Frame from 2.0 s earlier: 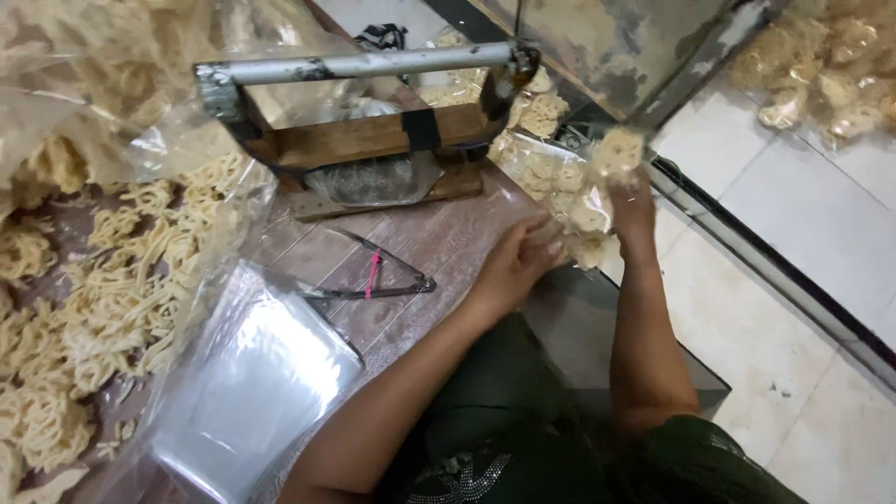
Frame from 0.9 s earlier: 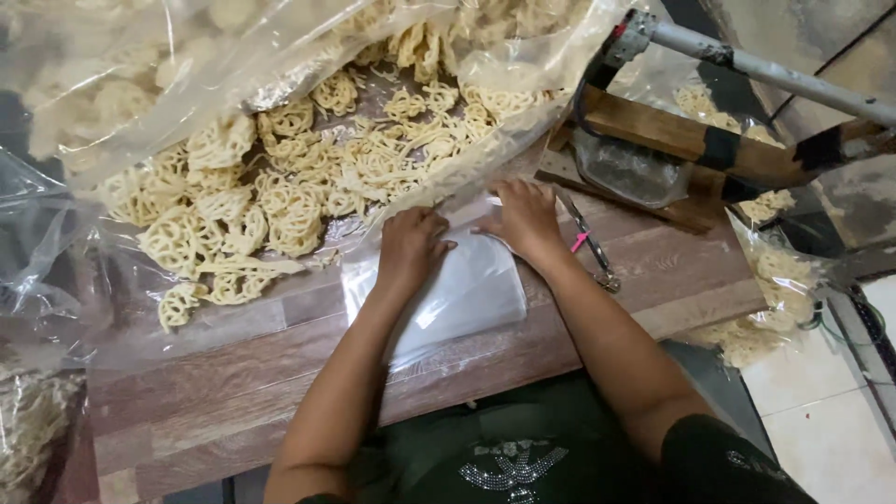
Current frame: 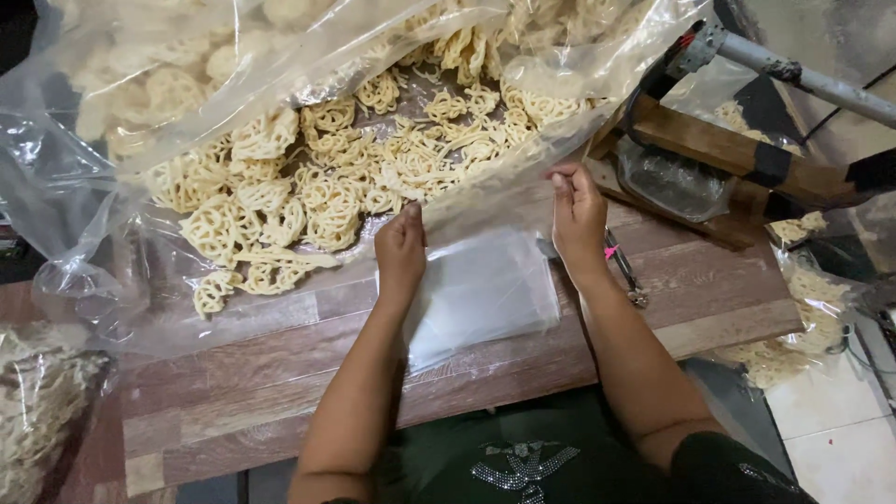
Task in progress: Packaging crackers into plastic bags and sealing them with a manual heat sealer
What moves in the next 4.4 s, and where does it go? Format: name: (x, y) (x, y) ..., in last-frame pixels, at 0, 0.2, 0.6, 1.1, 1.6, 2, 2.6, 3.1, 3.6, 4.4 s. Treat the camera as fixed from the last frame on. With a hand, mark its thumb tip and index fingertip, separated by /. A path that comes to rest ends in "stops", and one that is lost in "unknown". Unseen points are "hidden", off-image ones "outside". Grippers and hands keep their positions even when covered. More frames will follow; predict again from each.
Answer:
metal tongs with pink band: (612, 253) (612, 253) (612, 253) (597, 261) (574, 220) (367, 176) (392, 207) (351, 218) (418, 213) (332, 148)
small clear cracker bag: (490, 238) (487, 243) (476, 280) (497, 273) (281, 213) (293, 230) (292, 219) (264, 238) (285, 220) (253, 223)
left hand: (412, 206)/(426, 241) (415, 205)/(421, 227) (479, 238)/(466, 239) (480, 236)/(507, 226) (252, 222)/(247, 199) (259, 226)/(252, 218) (337, 216)/(333, 188) (210, 218)/(221, 202) (330, 215)/(323, 188) (209, 223)/(211, 196)
right hand: (560, 177)/(547, 179) (562, 175)/(548, 176) (468, 257)/(485, 240) (584, 261)/(606, 193) (566, 246)/(563, 170) (389, 188)/(367, 185) (396, 237)/(382, 206) (372, 222)/(352, 216) (420, 242)/(400, 211) (341, 149)/(329, 148)

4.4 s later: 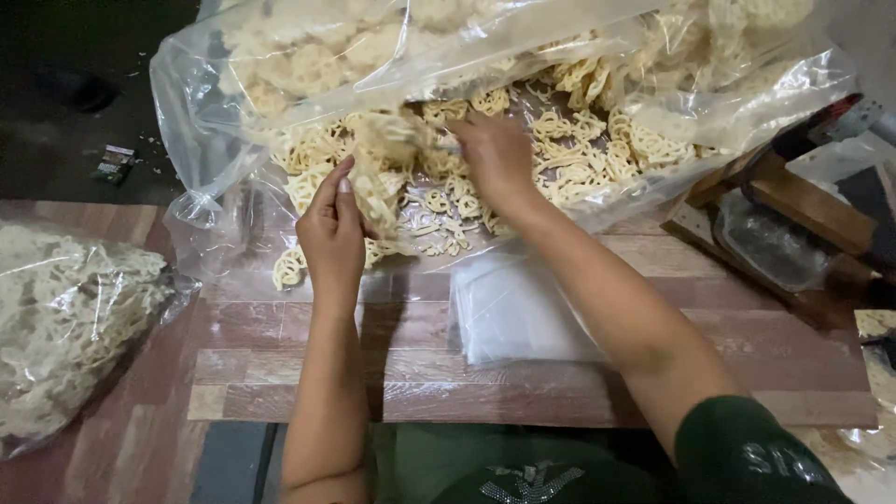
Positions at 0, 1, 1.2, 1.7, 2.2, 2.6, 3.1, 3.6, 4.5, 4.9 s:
metal tongs with pink band: (448, 143) (560, 211) (577, 217) (676, 276) (678, 315) stops
small clear cracker bag: (375, 196) (424, 197) (444, 199) (499, 187) (681, 221) (700, 320) (745, 324) (784, 302) (868, 258) (871, 256)
left hand: (339, 187)/(347, 163) (498, 194)/(496, 162) (499, 200)/(507, 166) (497, 174)/(511, 146) (695, 235)/(729, 181) (723, 338)/(711, 274) (731, 279)/(749, 263) (773, 242)/(792, 213) (883, 168)/(862, 168) (873, 166)/(856, 167)
right hand: (459, 146)/(447, 142) (586, 247)/(566, 216) (603, 253)/(581, 213) (676, 300)/(692, 246) (650, 318)/(709, 247) (727, 284)/(736, 283) (775, 297)/(781, 292) (870, 282)/(878, 260) outside outside

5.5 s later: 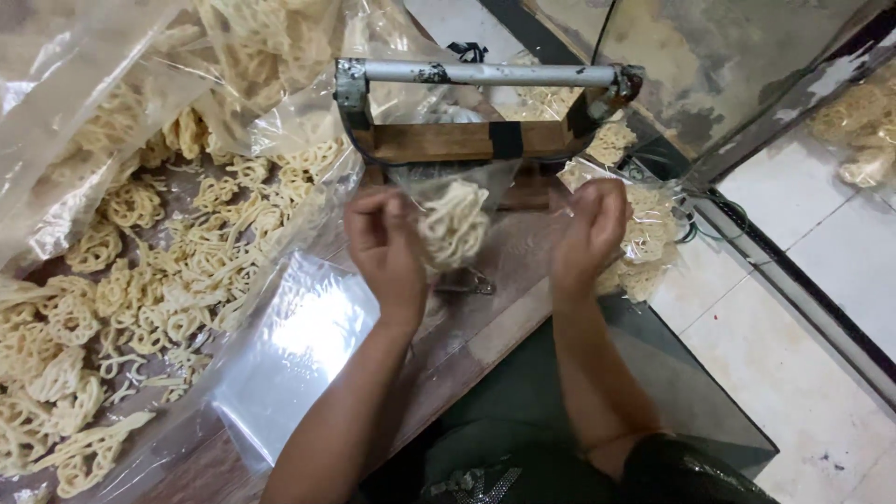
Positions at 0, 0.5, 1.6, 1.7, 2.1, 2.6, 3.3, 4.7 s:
metal tongs with pink band: (462, 284) (462, 284) (462, 284) (462, 284) (462, 284) (462, 284) (462, 284) (441, 266)
small clear cracker bag: (452, 224) (504, 252) (630, 211) (630, 206) (623, 209) stops
small clear cracker bag: hidden hidden hidden hidden hidden (325, 327) (316, 329) (145, 408)
left hand: (394, 195)/(398, 197) (427, 212)/(427, 212) (569, 281)/(568, 256) (543, 290)/(543, 263) (335, 299)/(327, 275) (307, 316)/(266, 283) (275, 314)/(272, 313) (106, 417)/(124, 397)
right hand: (589, 186)/(572, 203) (484, 288)/(515, 230) (618, 228)/(641, 207) (621, 224)/(656, 199) (450, 256)/(456, 240) (325, 266)/(332, 272) (319, 282)/(312, 281) (427, 299)/(423, 234)

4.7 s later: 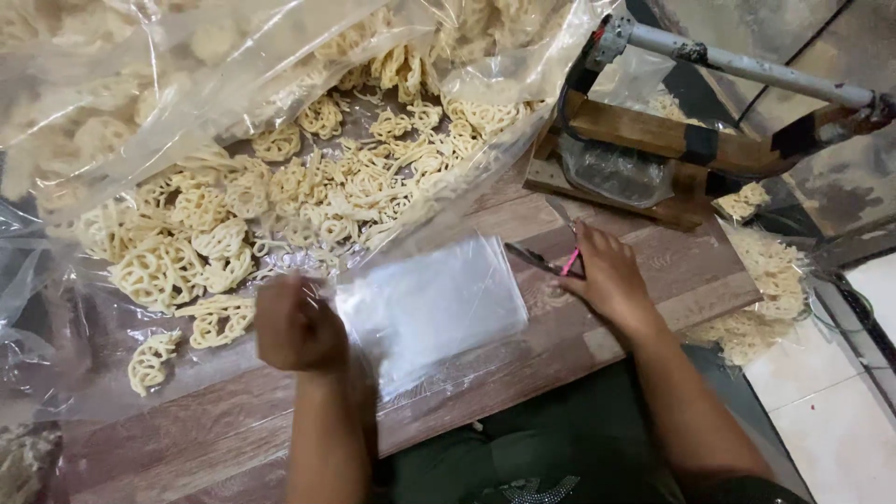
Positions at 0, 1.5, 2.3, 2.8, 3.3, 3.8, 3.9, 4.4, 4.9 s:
metal tongs with pink band: (568, 260) (401, 241) (377, 200) (334, 210) (287, 217) (302, 152) (308, 154) (329, 197) (331, 127)
small clear cracker bag: (329, 287) (311, 239) (278, 248) (285, 246) (280, 251) (259, 237) (263, 239) (298, 237) (270, 242)
left hand: (303, 282)/(313, 273) (353, 239)/(345, 218) (247, 240)/(240, 219) (241, 239)/(238, 219) (230, 241)/(225, 217) (212, 247)/(202, 223) (220, 249)/(211, 224) (256, 241)/(248, 217) (216, 247)/(206, 222)
right hand: (559, 284)/(576, 221) (402, 267)/(390, 229) (389, 213)/(385, 195) (345, 233)/(329, 204) (333, 199)/(288, 200) (328, 165)/(309, 154) (331, 161)/(319, 160) (344, 217)/(319, 192) (340, 143)/(329, 134)

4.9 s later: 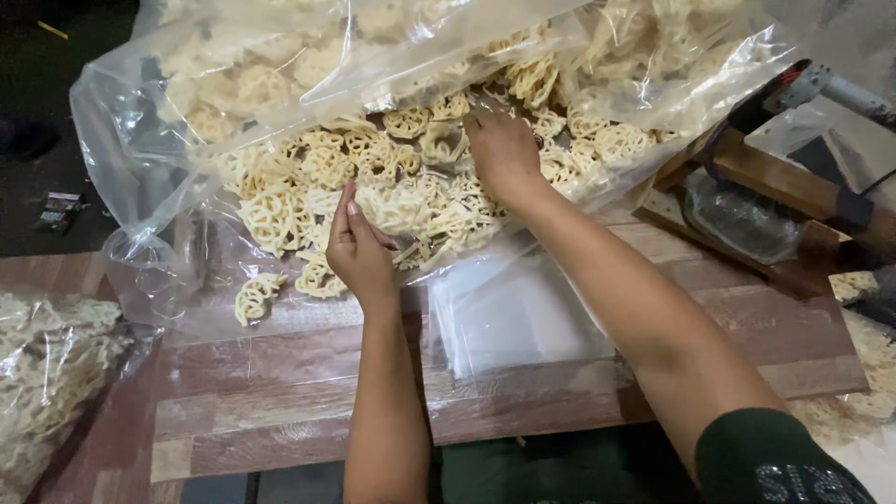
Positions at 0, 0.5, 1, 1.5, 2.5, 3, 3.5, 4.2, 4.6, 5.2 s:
metal tongs with pink band: (469, 119) (498, 203) (515, 181) (515, 195) (616, 189) (691, 172) (677, 188) (662, 239) (575, 181) (617, 293)
small clear cracker bag: (396, 214) (414, 218) (426, 216) (393, 220) (544, 191) (545, 197) (475, 195) (452, 219) (494, 195) (462, 208)
L-shaped cracker piece: hidden hidden hidden hidden (581, 322) (581, 322) (581, 322) (581, 322) (581, 322) (556, 301)
small cracker fragment: hidden hidden hidden hidden hidden hidden (634, 252) (614, 217) (496, 145) hidden
left hand: (351, 207)/(346, 182) (377, 209)/(376, 185) (390, 213)/(384, 186) (351, 213)/(345, 186) (503, 170)/(513, 140) (504, 150)/(517, 126) (443, 138)/(450, 110) (438, 183)/(439, 176) (459, 147)/(481, 138) (436, 152)/(454, 145)
right hand: (476, 136)/(467, 124) (490, 231)/(467, 187) (518, 208)/(505, 163) (528, 209)/(512, 188) (621, 217)/(613, 178) (756, 152)/(695, 129) (671, 226)/(677, 141) (672, 254)/(662, 226) (579, 213)/(564, 162) (634, 284)/(608, 277)

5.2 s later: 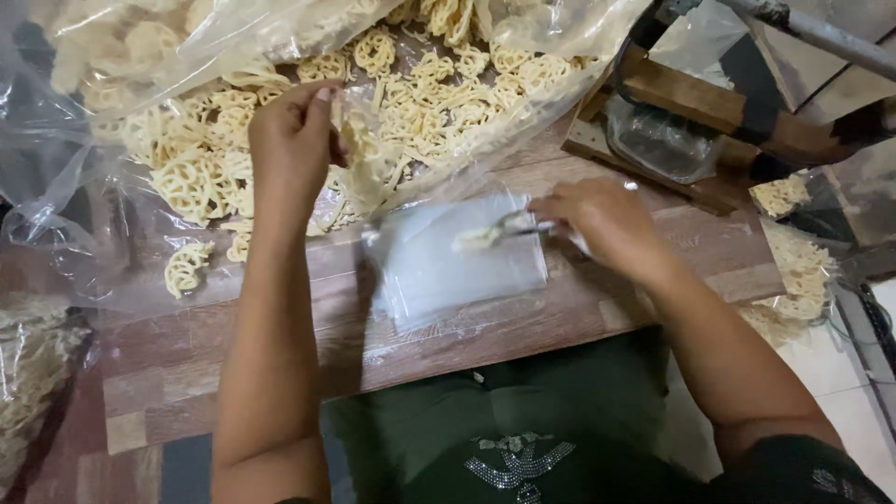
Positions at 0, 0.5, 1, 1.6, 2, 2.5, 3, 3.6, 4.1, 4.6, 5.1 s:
metal tongs with pink band: (538, 224) (572, 226) (602, 228) hidden hidden hidden (797, 180) stops
small clear cracker bag: (364, 151) (399, 144) (405, 128) (579, 228) (612, 228) (641, 223) (713, 150) (711, 136) (744, 217) (676, 227) (729, 276)
left hand: (323, 94)/(345, 85) (364, 96)/(384, 93) (341, 50)/(348, 7) (605, 229)/(578, 145) (610, 173)/(622, 162) (639, 161)/(642, 111) (708, 93)/(691, 97) (715, 34)/(701, 40) (755, 178)/(758, 176) (640, 161)/(635, 165) (765, 269)/(723, 237)
right hand: (551, 213)/(526, 209) (478, 79)/(463, 103) (585, 250)/(619, 188) (594, 197)/(605, 184) (672, 169)/(661, 157) (721, 161)/(723, 135) (807, 134)/(799, 134) (840, 81)/(827, 89) (797, 174)/(759, 185) (837, 239)/(811, 245) (731, 286)/(760, 258)

